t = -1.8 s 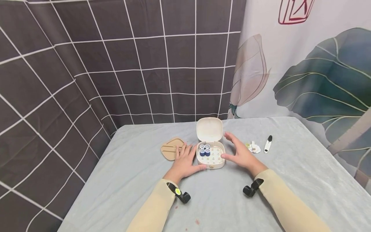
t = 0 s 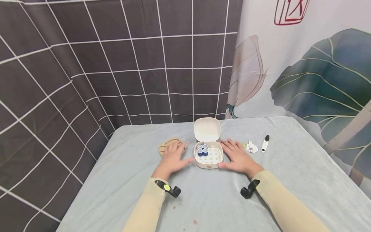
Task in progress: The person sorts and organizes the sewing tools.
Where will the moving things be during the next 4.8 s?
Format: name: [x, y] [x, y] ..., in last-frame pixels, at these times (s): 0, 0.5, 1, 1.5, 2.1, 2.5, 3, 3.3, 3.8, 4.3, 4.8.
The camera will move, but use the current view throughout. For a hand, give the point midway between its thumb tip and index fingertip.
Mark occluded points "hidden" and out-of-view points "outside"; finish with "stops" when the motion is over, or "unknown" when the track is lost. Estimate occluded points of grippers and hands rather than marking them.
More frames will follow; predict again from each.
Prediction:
tan divided tray insert: [170, 148] [174, 149] [175, 150] [177, 148] [182, 146] [189, 144] [201, 146] [205, 148] [209, 150] stops
left hand: [192, 150] [179, 148] [178, 152] [179, 151] [185, 149] [192, 148] [204, 150] [207, 152] [212, 153] stops

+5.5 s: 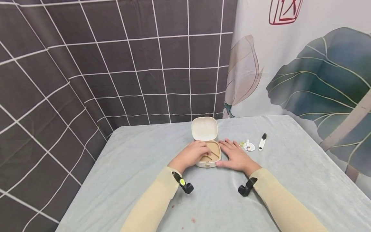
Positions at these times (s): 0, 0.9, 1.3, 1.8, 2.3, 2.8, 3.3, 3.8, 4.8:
left hand: [212, 156] [205, 149] [198, 151] [201, 154] stops

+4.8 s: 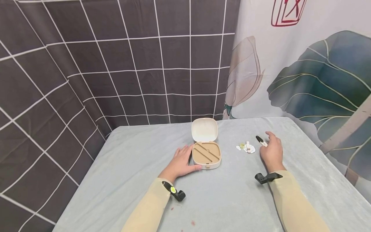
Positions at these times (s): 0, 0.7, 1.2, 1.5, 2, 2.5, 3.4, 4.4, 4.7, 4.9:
white thread snips with black cap: [263, 143] [264, 143] [264, 143] [262, 142] [256, 139] [247, 136] [225, 138] [209, 146] [207, 148] [206, 149]
right hand: [271, 140] [270, 140] [270, 139] [269, 138] [261, 136] [251, 133] [228, 135] [211, 144] [209, 146] [208, 147]

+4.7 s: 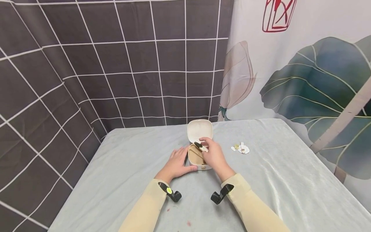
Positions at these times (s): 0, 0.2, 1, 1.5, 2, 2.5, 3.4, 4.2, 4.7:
right hand: [204, 146] [203, 148] [202, 149] [201, 149] [206, 143] [222, 132] [244, 133] [245, 140] [246, 142]

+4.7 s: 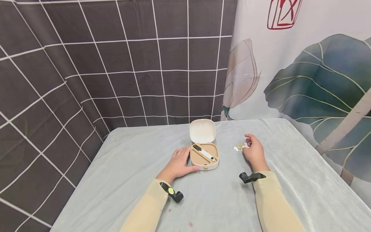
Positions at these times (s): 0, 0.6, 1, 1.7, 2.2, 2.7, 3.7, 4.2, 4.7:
small white stick-shaped sewing tool: [246, 145] [247, 145] [246, 144] [238, 139] [227, 139] [221, 141] [209, 147] stops
right hand: [249, 142] [251, 143] [251, 142] [243, 137] [232, 137] [225, 140] [212, 145] stops

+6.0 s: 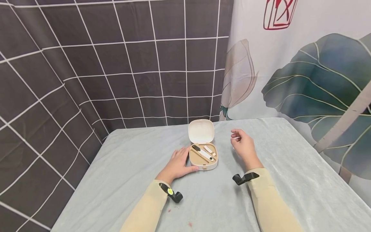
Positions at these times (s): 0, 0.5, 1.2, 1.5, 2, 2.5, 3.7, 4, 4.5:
tiny white needle threader: [235, 148] [235, 148] [235, 148] [235, 148] [234, 149] [233, 147] [229, 142] [222, 141] [214, 141]
right hand: [235, 135] [239, 139] [238, 146] [238, 146] [238, 146] [238, 145] [234, 143] [227, 142] [219, 143]

